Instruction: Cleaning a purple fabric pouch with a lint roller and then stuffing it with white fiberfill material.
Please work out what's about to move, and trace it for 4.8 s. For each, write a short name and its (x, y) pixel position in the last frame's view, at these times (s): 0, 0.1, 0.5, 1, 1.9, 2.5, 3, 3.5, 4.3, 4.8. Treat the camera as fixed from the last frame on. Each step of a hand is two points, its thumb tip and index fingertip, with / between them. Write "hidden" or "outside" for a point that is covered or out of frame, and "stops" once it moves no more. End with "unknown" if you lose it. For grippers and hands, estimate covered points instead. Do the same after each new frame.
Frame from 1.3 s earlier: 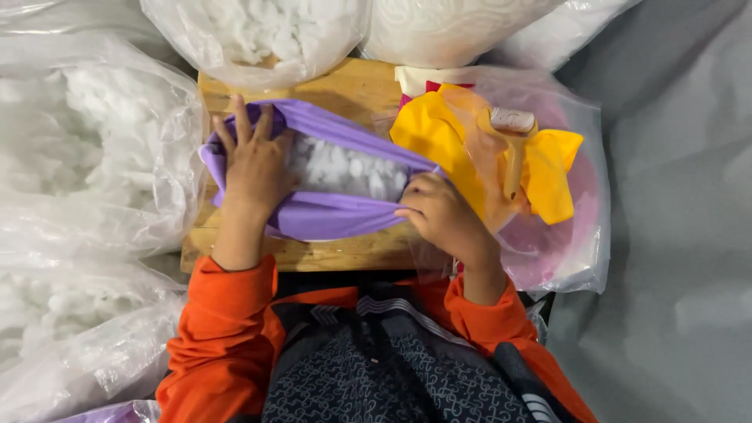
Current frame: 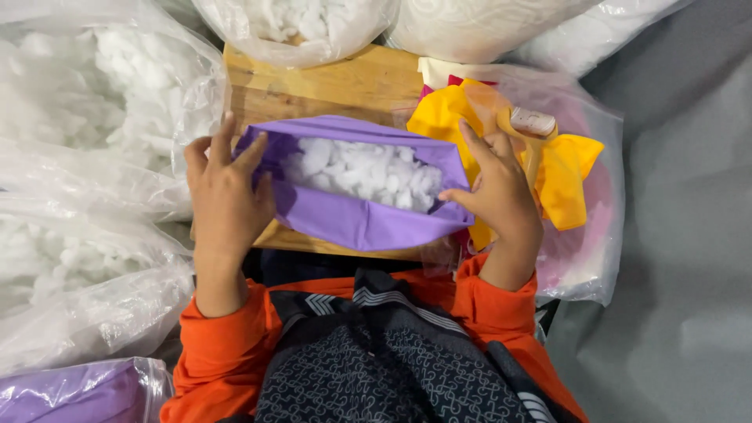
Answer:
handful of white fiberfill: hidden hidden hidden hidden hidden (107, 281) outside (305, 216) (359, 185) (340, 163)
left hand: (264, 183)/(269, 141) (314, 188)/(312, 162) (341, 241)/(345, 226) (241, 200)/(227, 181) (129, 296)/(119, 275) (130, 317)/(38, 294) outside (318, 257)/(294, 226) (330, 212)/(337, 187) (334, 182)/(325, 166)
right hand: (444, 198)/(462, 119) (441, 179)/(456, 131) (428, 151)/(442, 92) (399, 211)/(391, 185) (104, 299)/(60, 286) (163, 289)/(142, 278) outside (316, 266)/(312, 232) (385, 231)/(387, 145) (381, 191)/(378, 168)

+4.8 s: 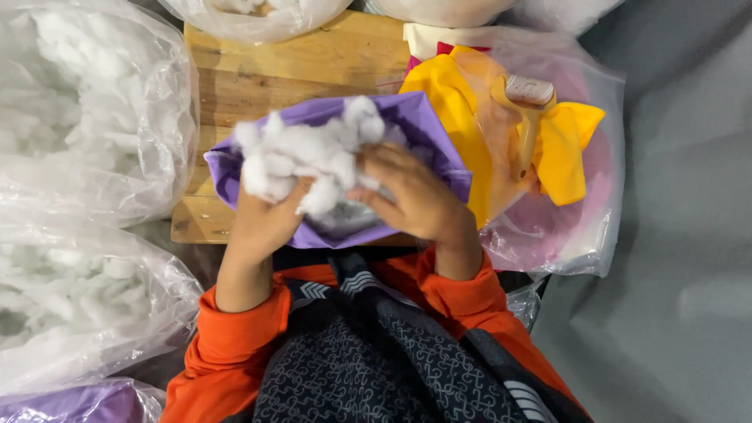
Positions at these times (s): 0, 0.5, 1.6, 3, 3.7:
purple fabric pouch: (343, 170) (343, 170) (343, 170) (332, 122) (342, 131)
handful of white fiberfill: (315, 155) (343, 175) (354, 167) hidden hidden
left hand: (311, 175)/(300, 157) (345, 185)/(342, 163) (342, 206)/(349, 176) (122, 132)/(91, 123) (194, 119)/(187, 110)
right hand: (360, 186)/(356, 159) (355, 179)/(347, 176) (376, 190)/(369, 175) (527, 125)/(540, 126) (482, 110)/(484, 106)

